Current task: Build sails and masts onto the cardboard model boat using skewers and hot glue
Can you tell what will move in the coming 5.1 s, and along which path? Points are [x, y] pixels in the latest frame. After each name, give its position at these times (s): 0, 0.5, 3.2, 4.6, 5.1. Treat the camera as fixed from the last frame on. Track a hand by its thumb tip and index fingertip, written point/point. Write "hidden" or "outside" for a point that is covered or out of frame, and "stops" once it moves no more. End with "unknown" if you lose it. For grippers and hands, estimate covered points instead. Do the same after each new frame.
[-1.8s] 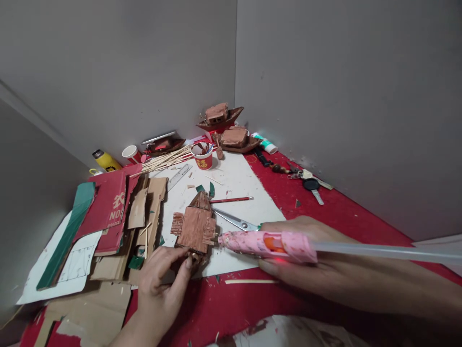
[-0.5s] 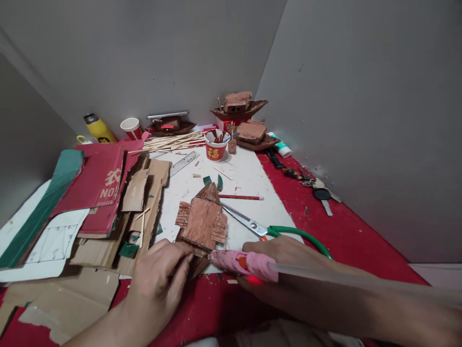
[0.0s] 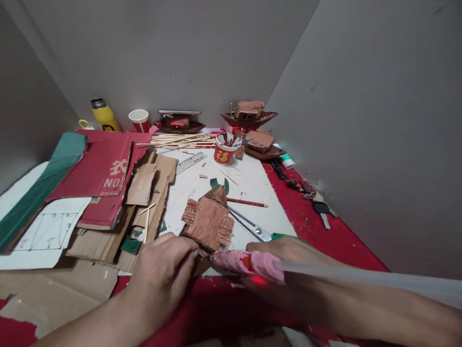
pink hot glue gun: [253, 265] [254, 266] [363, 214] [291, 199] [292, 196]
brown cardboard model boat: [209, 224] [205, 223] [196, 230] stops
left hand: [194, 252]/[201, 256] [199, 255]/[203, 262] [169, 264]/[178, 263] [168, 242]/[167, 235] [165, 245]/[162, 250]
right hand: [251, 278]/[263, 289] [249, 278]/[256, 289] [377, 225]/[353, 240] [317, 223]/[310, 220] [269, 297]/[263, 304]

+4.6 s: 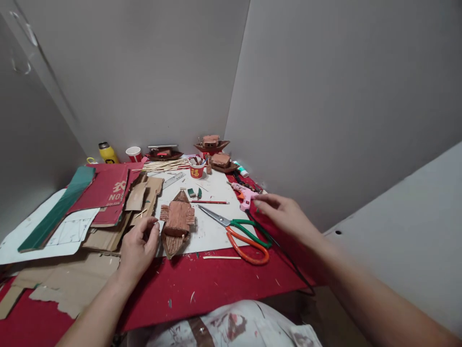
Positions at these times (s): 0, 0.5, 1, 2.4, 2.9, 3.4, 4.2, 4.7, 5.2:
short wooden skewer: [222, 257] [214, 259] [220, 252] [227, 244] [230, 225] [229, 223] [221, 246] [223, 229] [222, 232]
left hand: [158, 226]/[158, 224] [156, 226]/[155, 233] [157, 230]/[159, 231] [217, 271]/[223, 293] [122, 247]/[130, 243] [123, 244]/[132, 241] [157, 233]/[154, 243] [217, 236]/[215, 230] [228, 229]/[222, 246]
right hand: [251, 205]/[249, 205] [229, 258]/[227, 265] [225, 258]/[227, 260] [229, 232]/[226, 242] [231, 216]/[228, 226] [231, 211]/[227, 224] [216, 234]/[228, 245] [223, 217]/[220, 227] [224, 213]/[219, 226]

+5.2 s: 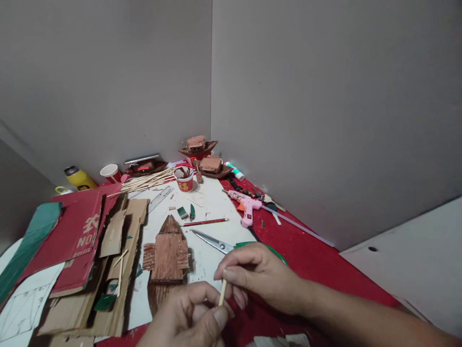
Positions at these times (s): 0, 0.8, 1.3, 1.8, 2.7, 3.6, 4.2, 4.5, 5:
short wooden skewer: [223, 292] [226, 310] [226, 324] [224, 337] outside [201, 327] [189, 312] [185, 308] [184, 304]
left hand: [230, 306]/[226, 320] [231, 329]/[239, 340] unknown
right hand: [221, 272]/[217, 283] [222, 293]/[230, 299] [224, 315]/[235, 327] [221, 316]/[233, 335] [226, 318]/[241, 333] outside [208, 320]/[209, 332] [203, 315]/[206, 324] [202, 313]/[206, 320]

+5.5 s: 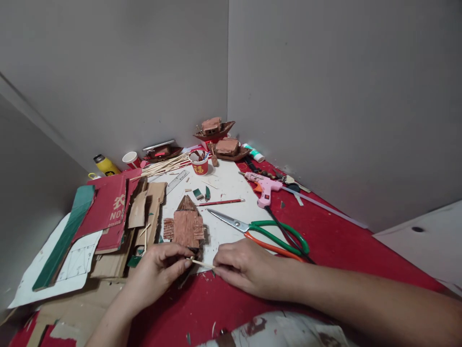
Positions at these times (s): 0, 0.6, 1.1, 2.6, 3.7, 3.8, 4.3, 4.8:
brown cardboard model boat: [185, 228] [185, 228] [185, 228] [185, 228] [201, 224] [202, 222] [196, 246] [185, 244]
short wooden skewer: [203, 264] [204, 261] [204, 260] [232, 251] [230, 246] [232, 240] [233, 255] [235, 262]
left hand: [191, 260]/[197, 262] [194, 254]/[194, 266] [193, 252]/[193, 264] [170, 255]/[172, 256] [207, 252]/[198, 237] [191, 249]/[190, 237] [170, 230]/[197, 221] unknown
right hand: [217, 270]/[219, 277] [217, 268]/[220, 275] [216, 265]/[221, 272] [214, 260]/[222, 265] [213, 255]/[209, 238] [217, 254]/[208, 234] [221, 287]/[205, 266] [218, 274]/[211, 269]

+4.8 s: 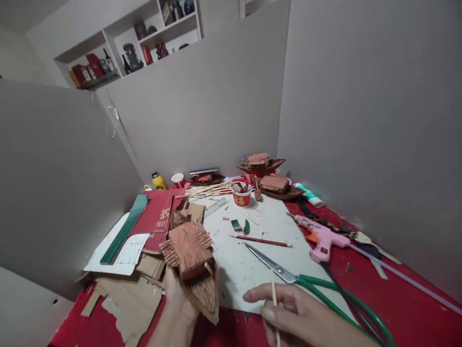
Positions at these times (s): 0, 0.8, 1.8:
brown cardboard model boat: [222, 264] [207, 254] [209, 265]
short wooden skewer: [275, 304] [286, 316] [281, 311]
right hand: [254, 304]/[245, 302] [260, 314]/[245, 292] [258, 307]/[247, 302]

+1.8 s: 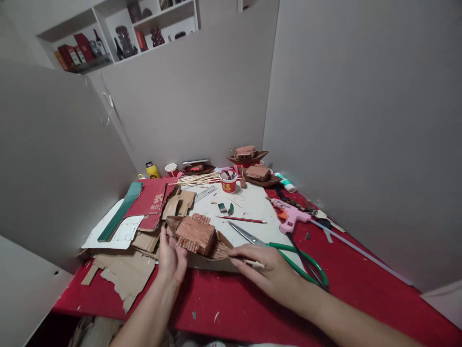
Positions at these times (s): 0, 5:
brown cardboard model boat: [197, 238] [216, 247]
left hand: [169, 225]/[181, 218] [183, 210]/[178, 204]

